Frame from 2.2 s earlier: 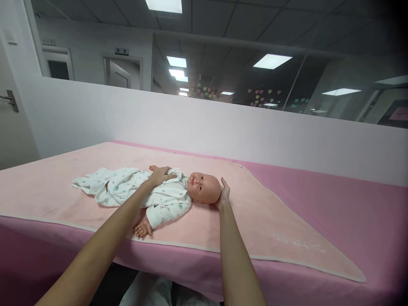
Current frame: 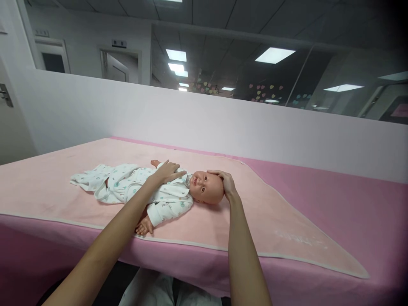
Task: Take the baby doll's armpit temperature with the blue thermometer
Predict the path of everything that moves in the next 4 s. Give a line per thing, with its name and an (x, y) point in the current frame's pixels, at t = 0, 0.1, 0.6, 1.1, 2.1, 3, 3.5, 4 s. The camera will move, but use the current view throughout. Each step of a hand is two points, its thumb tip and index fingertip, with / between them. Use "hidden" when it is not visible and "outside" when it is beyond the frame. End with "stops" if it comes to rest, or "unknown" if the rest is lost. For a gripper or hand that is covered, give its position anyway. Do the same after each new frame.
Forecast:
left hand: (185, 172)/(179, 174) (186, 172)/(179, 174) (185, 172)/(180, 175) (185, 173)/(183, 171) (185, 176)/(183, 171) (185, 175)/(184, 169) (180, 180)/(183, 176) (170, 162)/(173, 165)
right hand: (217, 175)/(211, 172) (218, 175)/(211, 173) (217, 175)/(210, 169) (213, 170)/(210, 164) (212, 172)/(212, 162) (212, 172)/(207, 170) (231, 171)/(226, 169) (178, 183)/(171, 178)

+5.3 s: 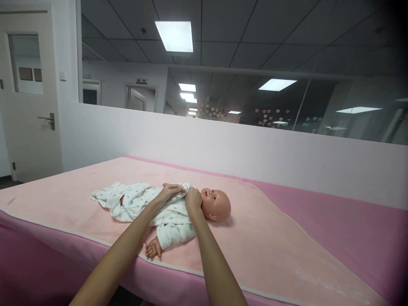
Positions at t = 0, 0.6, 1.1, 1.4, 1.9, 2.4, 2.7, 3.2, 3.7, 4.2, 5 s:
blue-tipped thermometer: hidden (201, 191) (194, 191) (192, 190) (190, 190) (192, 190) (192, 190) (208, 195) (224, 239) stops
left hand: (183, 189)/(185, 192) (187, 194)/(189, 193) (181, 189)/(183, 193) (180, 187)/(180, 193) (178, 185)/(177, 193) (180, 189)/(181, 188) (180, 189)/(182, 187) (187, 196)/(189, 193) (189, 217)/(196, 198) (188, 211)/(198, 199) (192, 198)/(195, 198)
right hand: (192, 193)/(188, 194) (217, 189)/(210, 190) (213, 190)/(205, 192) (210, 190)/(203, 194) (209, 190)/(202, 196) (211, 192)/(204, 195) (211, 193)/(204, 195) (227, 195)/(221, 197) (232, 255)/(232, 258) (192, 203)/(189, 204) (194, 202)/(191, 207)

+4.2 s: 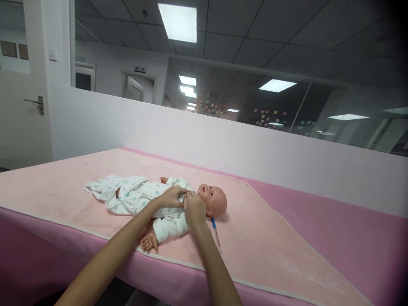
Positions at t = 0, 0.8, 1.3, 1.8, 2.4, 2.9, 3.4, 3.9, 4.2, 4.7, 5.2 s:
left hand: (185, 206)/(195, 194) (189, 193)/(192, 193) (190, 196)/(194, 194) (187, 192)/(189, 196) (186, 194)/(192, 193) (187, 193)/(191, 195) (186, 195)/(189, 194) (185, 195)/(190, 194) (185, 195)/(190, 195) (184, 190)/(188, 185) (176, 199)/(179, 193)
right hand: (189, 198)/(186, 198) (191, 197)/(188, 201) (192, 196)/(189, 195) (192, 196)/(188, 196) (190, 198)/(188, 194) (191, 197)/(188, 195) (193, 197)/(190, 195) (192, 196)/(190, 195) (192, 197)/(191, 196) (189, 198)/(188, 197) (181, 198)/(178, 192)

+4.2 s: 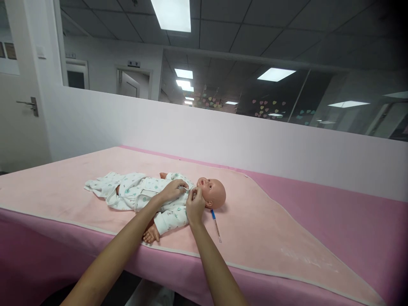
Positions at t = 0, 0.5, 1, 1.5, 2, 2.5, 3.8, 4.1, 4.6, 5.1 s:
left hand: (185, 190)/(190, 189) (184, 184)/(187, 180) (176, 193)/(179, 188) (175, 191)/(178, 188) (176, 190)/(179, 187) (175, 189)/(177, 188) (174, 190)/(175, 188) (163, 186)/(169, 184) (160, 190)/(163, 188) (159, 190)/(161, 188)
right hand: (192, 190)/(191, 190) (189, 192)/(188, 191) (181, 193)/(178, 187) (178, 190)/(176, 188) (179, 189)/(177, 188) (180, 189)/(178, 190) (180, 189)/(179, 190) (179, 190)/(178, 185) (168, 188)/(166, 184) (177, 188)/(174, 183)

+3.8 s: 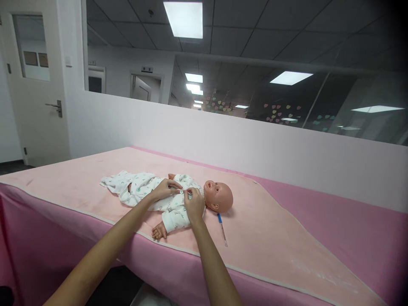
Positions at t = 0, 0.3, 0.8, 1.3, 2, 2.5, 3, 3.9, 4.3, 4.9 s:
left hand: (181, 191)/(182, 189) (171, 186)/(176, 185) (168, 190)/(170, 188) stops
right hand: (187, 191)/(186, 192) (187, 192)/(185, 187) (176, 189)/(174, 185) (184, 189)/(182, 184) (177, 191)/(174, 184) (175, 190)/(173, 192) stops

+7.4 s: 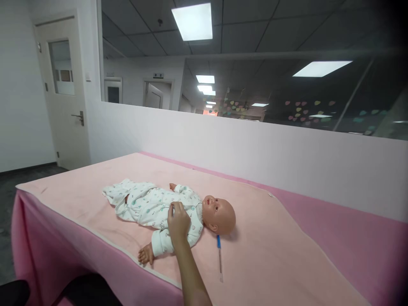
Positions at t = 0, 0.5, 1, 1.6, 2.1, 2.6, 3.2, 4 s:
blue-tipped thermometer: (220, 258) (220, 258) (220, 258) (222, 260) (198, 207) (230, 159) (196, 204) (230, 254)
right hand: (174, 206)/(170, 206) (175, 207)/(172, 208) (183, 214)/(180, 207) (233, 274)/(228, 282) (198, 200)/(196, 207) (223, 159)/(223, 171) (209, 189)/(214, 205) (243, 252)/(243, 261)

